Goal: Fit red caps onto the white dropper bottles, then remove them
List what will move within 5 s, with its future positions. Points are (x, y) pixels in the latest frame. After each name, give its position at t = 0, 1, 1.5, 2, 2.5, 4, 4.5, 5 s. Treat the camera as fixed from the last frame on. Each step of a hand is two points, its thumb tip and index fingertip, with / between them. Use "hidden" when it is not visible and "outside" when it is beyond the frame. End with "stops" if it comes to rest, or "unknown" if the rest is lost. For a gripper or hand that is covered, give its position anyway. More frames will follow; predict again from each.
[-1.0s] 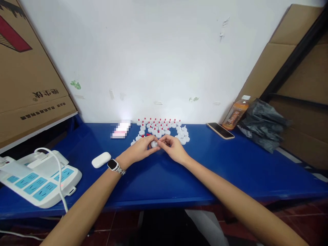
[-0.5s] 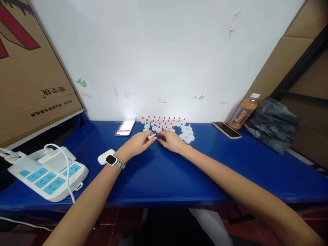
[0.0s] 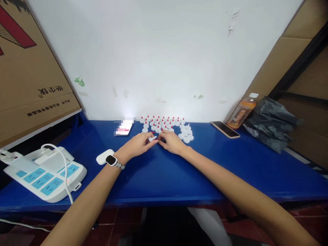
white dropper top: (152, 139) (158, 139) (163, 141) (163, 141) (176, 130) (176, 129) (176, 129) hidden
white dropper top: hidden hidden hidden hidden hidden (172, 141) (170, 142) (150, 151)
small red cap: hidden (163, 135) (167, 137) (167, 137) (178, 125) hidden hidden hidden
left hand: (157, 141)/(153, 143) (163, 143)/(160, 142) (166, 145)/(163, 145) (168, 142)/(165, 146) (170, 142)/(168, 132) (176, 144)/(174, 140) (174, 146)/(173, 142) (154, 153)/(153, 152)
right hand: (159, 141)/(159, 142) (163, 134)/(163, 136) (166, 135)/(167, 138) (165, 135)/(167, 138) (178, 125)/(179, 128) (179, 125)/(180, 122) (177, 126)/(176, 126) (159, 141)/(158, 139)

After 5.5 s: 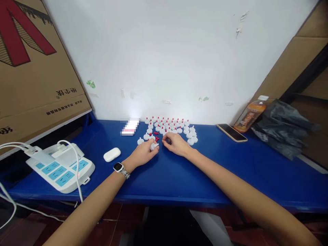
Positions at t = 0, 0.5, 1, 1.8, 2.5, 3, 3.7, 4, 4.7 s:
white dropper top: (153, 146) (166, 143) (166, 143) (173, 137) stops
white dropper top: (191, 141) hidden hidden hidden (191, 141) (172, 146) (156, 139) (164, 146) (167, 147)
small red cap: (167, 138) (172, 137) (171, 140) (175, 131) (176, 130) (176, 130) hidden hidden hidden
small red cap: hidden hidden hidden hidden hidden hidden (163, 140) (165, 140) (172, 140)
left hand: (159, 147)/(156, 149) (171, 145)/(169, 146) (172, 144)/(167, 146) (174, 147)/(170, 138) (177, 150)/(170, 153) (179, 151)/(173, 149) (162, 142)/(157, 145) (170, 150)/(163, 151) (174, 150)/(166, 152)
right hand: (164, 143)/(163, 142) (172, 137)/(175, 138) (171, 138)/(173, 141) (175, 133)/(178, 136) (193, 136)/(192, 136) (175, 142)/(175, 144) (165, 140)/(163, 141) (170, 143)/(169, 144) (173, 139)/(173, 140)

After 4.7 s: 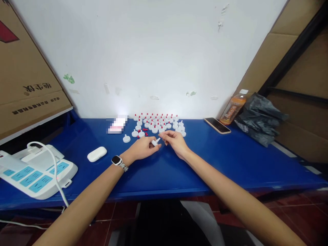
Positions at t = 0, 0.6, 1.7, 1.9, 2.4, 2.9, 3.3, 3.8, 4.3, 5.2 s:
white dropper top: (155, 143) (156, 141) (162, 134) (162, 134) (162, 134) hidden hidden hidden hidden hidden
white dropper top: (183, 134) (183, 134) (183, 133) (183, 133) (161, 142) (137, 143) (139, 145) (157, 144) (156, 142) (153, 140)
small red cap: hidden hidden hidden hidden hidden (145, 141) (151, 144) (161, 138) (162, 135) (158, 135)
left hand: (162, 146)/(154, 148) (163, 144)/(156, 145) (167, 145)/(157, 148) (177, 146)/(166, 149) (165, 145)/(160, 146) (141, 145)/(139, 147) (146, 147)/(141, 147) (164, 146)/(157, 148) (164, 143)/(156, 147) (163, 142)/(158, 139)
right hand: (159, 134)/(160, 136) (159, 137)/(163, 138) (184, 132)/(184, 128) (184, 133)/(184, 131) (164, 138)/(163, 142) (148, 140)/(148, 138) (153, 144)/(152, 146) (162, 141)/(162, 141) (161, 132)/(161, 133) (158, 134)/(161, 137)

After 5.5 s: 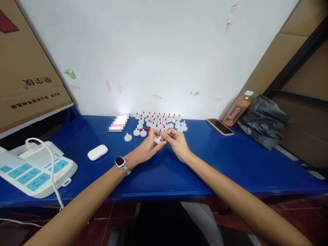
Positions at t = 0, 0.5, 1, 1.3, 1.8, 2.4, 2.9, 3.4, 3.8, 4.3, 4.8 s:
white dropper top: hidden hidden hidden hidden (139, 127) (142, 128) (140, 126) (147, 131) (151, 134) stops
small red cap: hidden hidden hidden (145, 140) (145, 140) (145, 140) (146, 141) (154, 127) stops
left hand: (165, 142)/(160, 138) (165, 143)/(163, 133) (151, 133)/(149, 134) (147, 131)/(144, 136) (133, 128)/(132, 132) (144, 131)/(146, 126) (142, 129)/(144, 127) (150, 134)/(151, 131) (154, 137)/(154, 134) (154, 135)/(151, 118) (151, 136)/(150, 120)
right hand: (161, 133)/(164, 137) (159, 135)/(162, 139) (160, 132)/(160, 134) (163, 132)/(161, 135) (141, 124)/(141, 122) (144, 124)/(145, 128) (148, 140)/(146, 142) (154, 126)/(155, 129) (153, 127)/(156, 130) (152, 126)/(156, 130) (151, 130)/(154, 132)

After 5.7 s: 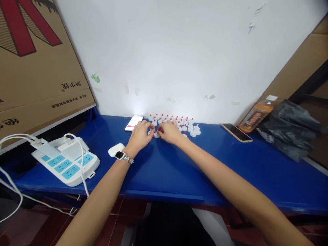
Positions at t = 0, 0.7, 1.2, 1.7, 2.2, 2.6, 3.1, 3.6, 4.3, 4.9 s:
white dropper top: (156, 135) (155, 130) (157, 132) (160, 132) (161, 133) (164, 135) (166, 134) (165, 134) (165, 135) (169, 140)
small red cap: hidden (162, 135) (164, 134) (166, 128) (167, 129) (169, 129) (168, 128) (168, 128) (168, 129) (169, 134)
left hand: (155, 130)/(155, 130) (160, 131)/(159, 134) (161, 134)/(160, 135) (165, 135)/(162, 137) (165, 136)/(164, 137) (168, 137)/(167, 137) (169, 137)/(167, 137) (168, 136)/(166, 138) (169, 138)/(168, 129) (151, 131)/(151, 131)
right hand: (158, 131)/(159, 132) (164, 132)/(164, 133) (164, 134)/(165, 136) (166, 129)/(166, 130) (166, 130)/(167, 130) (169, 127)/(171, 129) (169, 126)/(169, 130) (168, 126)/(169, 132) (167, 130)/(167, 132) (169, 136)/(169, 137)

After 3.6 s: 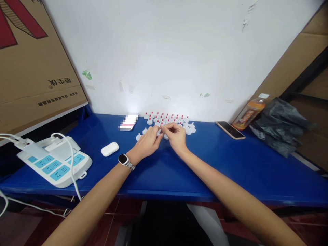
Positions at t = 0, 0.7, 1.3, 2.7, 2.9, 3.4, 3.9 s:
white dropper top: (159, 132) (159, 133) (164, 138) (167, 139) stops
white dropper top: (139, 137) (139, 137) (141, 138) (145, 127) (144, 127) (147, 128) (148, 129)
small red cap: (161, 126) (161, 128) (164, 133) hidden hidden hidden hidden
left hand: (163, 134)/(160, 136) (163, 136)/(162, 127) (146, 130)/(146, 130) (152, 128)/(152, 128) (151, 128)/(151, 127) (154, 129)/(154, 129) (155, 130)/(155, 130)
right hand: (162, 125)/(163, 130) (161, 128)/(161, 130) (164, 134)/(164, 136) (153, 126)/(153, 130) (156, 136)/(157, 136) (160, 137)/(160, 138) (158, 137)/(160, 135)

